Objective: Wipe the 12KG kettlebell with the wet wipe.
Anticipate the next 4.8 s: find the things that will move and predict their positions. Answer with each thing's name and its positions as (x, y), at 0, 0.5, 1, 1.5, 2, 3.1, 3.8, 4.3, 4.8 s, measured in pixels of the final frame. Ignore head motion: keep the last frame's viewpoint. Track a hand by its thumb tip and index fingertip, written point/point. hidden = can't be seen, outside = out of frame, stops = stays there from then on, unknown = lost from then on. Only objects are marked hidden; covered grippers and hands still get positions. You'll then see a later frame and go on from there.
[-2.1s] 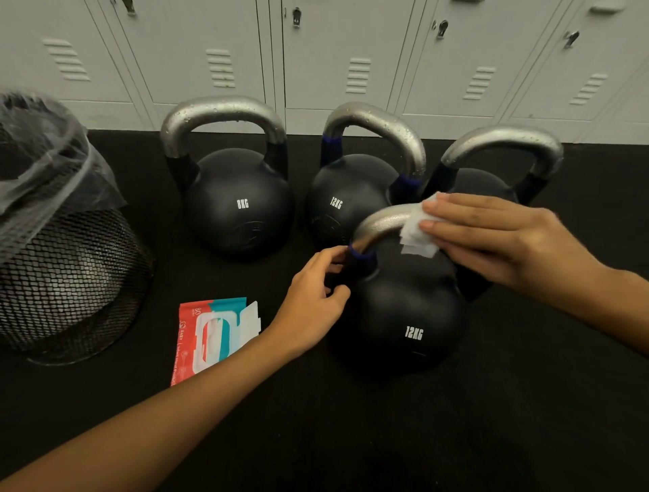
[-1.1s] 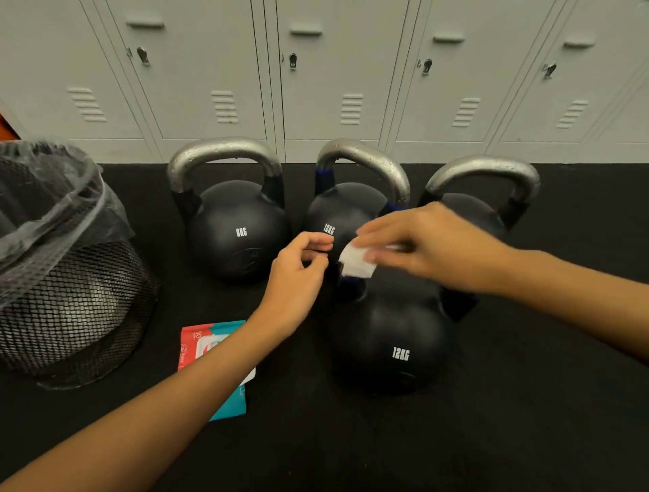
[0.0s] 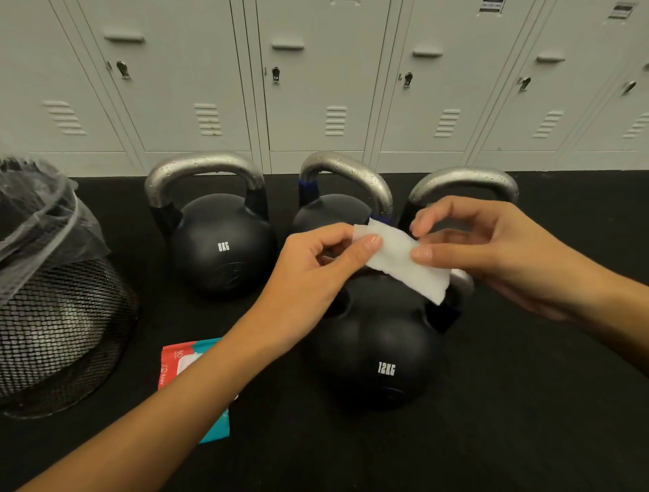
white wet wipe: (402, 259) (396, 238) (402, 232) (441, 198) (368, 267) (317, 299) (411, 283) (425, 288) (411, 276)
left hand: (377, 241)/(387, 246) (363, 230)/(344, 206) (381, 240)/(387, 229) (340, 235)/(343, 234) (327, 318)/(316, 279) (359, 349)/(321, 299) stops
right hand: (423, 261)/(415, 237) (425, 242)/(401, 241) (434, 217)/(422, 219) (447, 193)/(450, 196) (381, 275)/(362, 239) (308, 289)/(307, 281) (381, 237)/(395, 268) (414, 241)/(403, 264) (413, 245)/(407, 269)

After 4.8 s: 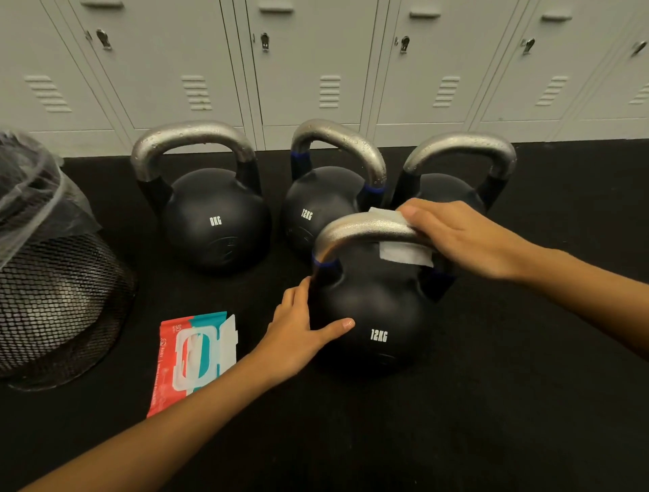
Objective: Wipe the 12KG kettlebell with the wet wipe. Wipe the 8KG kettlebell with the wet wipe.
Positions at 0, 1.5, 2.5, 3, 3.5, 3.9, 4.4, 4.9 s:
white wet wipe: (403, 241) (430, 226) (408, 232) (315, 283) (320, 262) (410, 211) (537, 119) (511, 175)
left hand: (352, 320)/(316, 269) (353, 320)/(316, 268) (272, 256)/(277, 235) (251, 233)/(262, 222) (237, 244)/(253, 237) (280, 210)/(291, 195) (476, 154)/(470, 151) (499, 224)/(475, 179)
right hand: (404, 209)/(399, 235) (432, 240)/(420, 209) (419, 205)/(420, 244) (316, 287)/(317, 279) (324, 264)/(301, 261) (411, 212)/(403, 229) (560, 98)/(536, 111) (510, 179)/(497, 175)

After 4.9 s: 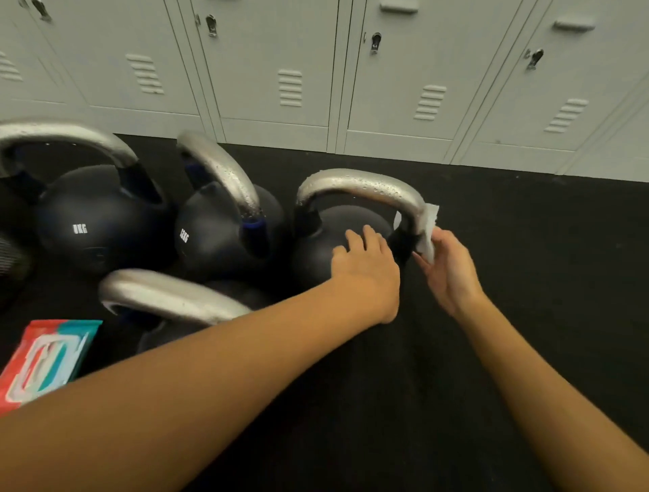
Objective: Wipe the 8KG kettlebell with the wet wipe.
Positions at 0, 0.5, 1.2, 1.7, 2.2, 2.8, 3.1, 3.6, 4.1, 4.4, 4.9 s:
white wet wipe: (426, 229) (420, 241) (412, 254) (409, 237) (411, 237) (402, 225) (401, 236) (409, 233) (415, 212) (417, 228) (416, 233)
left hand: (387, 290)/(376, 228) (376, 294)/(364, 232) (385, 277)/(364, 227) (385, 277)/(364, 228) (385, 281)/(363, 232) stops
right hand: (425, 234)/(409, 226) (432, 215)/(412, 223) (418, 229)/(397, 221) (411, 201)/(388, 228) (431, 229)/(407, 208) (401, 225)/(431, 200) (395, 230)/(421, 215) (405, 231)/(409, 210) (425, 142)/(387, 214) (416, 189)/(383, 221) (423, 217)/(394, 212)

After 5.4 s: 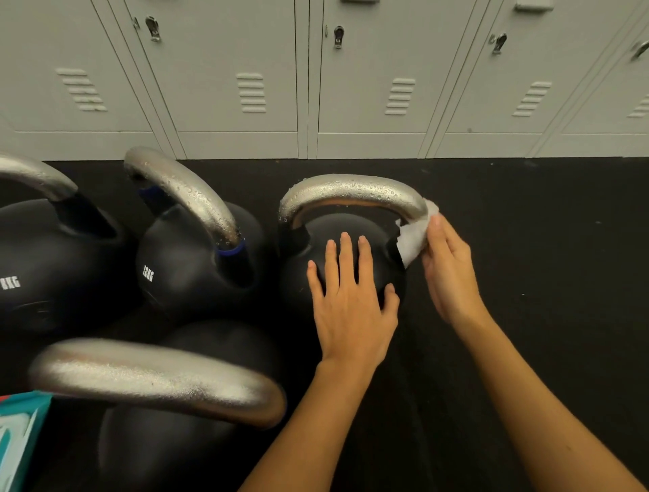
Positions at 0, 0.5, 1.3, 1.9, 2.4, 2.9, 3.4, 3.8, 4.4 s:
white wet wipe: (415, 233) (416, 212) (416, 231) (406, 222) (409, 227) (405, 202) (394, 215) (400, 209) (397, 209)
left hand: (387, 288)/(358, 241) (387, 288)/(357, 241) (389, 284)/(360, 235) (361, 293)/(363, 237) (341, 294)/(363, 247) (339, 294)/(362, 247) (333, 296)/(359, 247) stops
right hand: (426, 220)/(405, 202) (424, 193)/(397, 183) (416, 203)/(385, 214) (384, 199)/(376, 219) (398, 197)/(384, 231) (404, 164)/(372, 196) (396, 174)/(374, 196) (409, 184)/(395, 217) (410, 178)/(390, 206)

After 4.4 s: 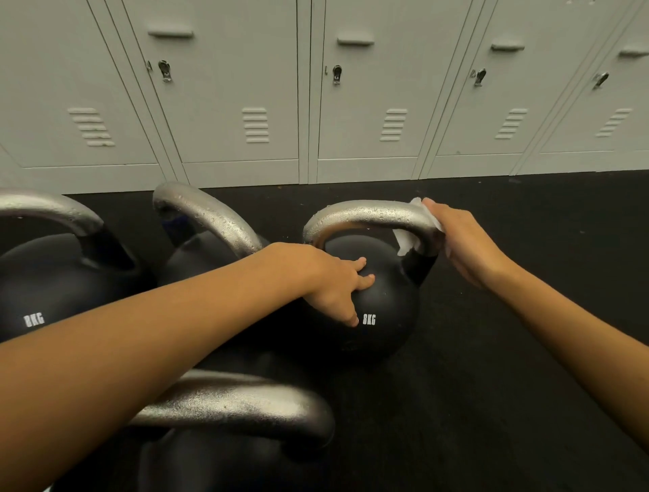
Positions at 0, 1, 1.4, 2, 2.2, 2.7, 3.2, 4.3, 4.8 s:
white wet wipe: (413, 229) (395, 210) (399, 207) (388, 221) (372, 218) (378, 238) (321, 217) (363, 231) (356, 219)
left hand: (360, 315)/(377, 267) (358, 318)/(378, 268) (353, 320)/(378, 268) (371, 260)/(353, 266) (364, 151)/(354, 172) (406, 189)/(384, 210) (341, 208)/(345, 207) (385, 189)/(370, 232) (369, 201)/(364, 229)
right hand: (423, 201)/(406, 227) (394, 226)/(391, 193) (407, 214)/(393, 188) (378, 190)/(385, 210) (360, 189)/(371, 207) (413, 185)/(401, 195) (397, 181)/(382, 215) (395, 187)/(403, 224) (396, 187)/(400, 228)

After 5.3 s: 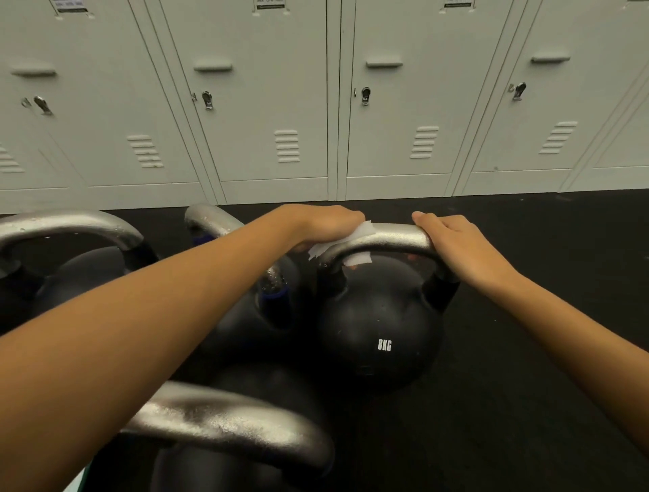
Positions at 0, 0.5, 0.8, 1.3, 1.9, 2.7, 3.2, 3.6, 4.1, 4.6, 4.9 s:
white wet wipe: (347, 243) (339, 245) (365, 242) (339, 252) (326, 261) (342, 245) (358, 245) (338, 250) (328, 297) (328, 298) (326, 281)
left hand: (356, 224)/(356, 255) (343, 224)/(352, 246) (376, 218)/(377, 235) (351, 220)/(343, 226) (332, 242)/(351, 269) (350, 212)/(356, 226) (341, 214)/(340, 189) (252, 186)/(279, 177) (207, 305)/(226, 311) (199, 326)/(218, 329) (202, 332)/(220, 335)
right hand: (415, 210)/(425, 249) (416, 209)/(417, 250) (415, 211)/(410, 246) (418, 210)/(406, 245) (416, 211)/(407, 245) (415, 210)/(414, 241) (353, 190)/(347, 175) (317, 231)/(326, 243) (309, 301)/(313, 280) (314, 301)/(310, 281) (317, 287)/(304, 280)

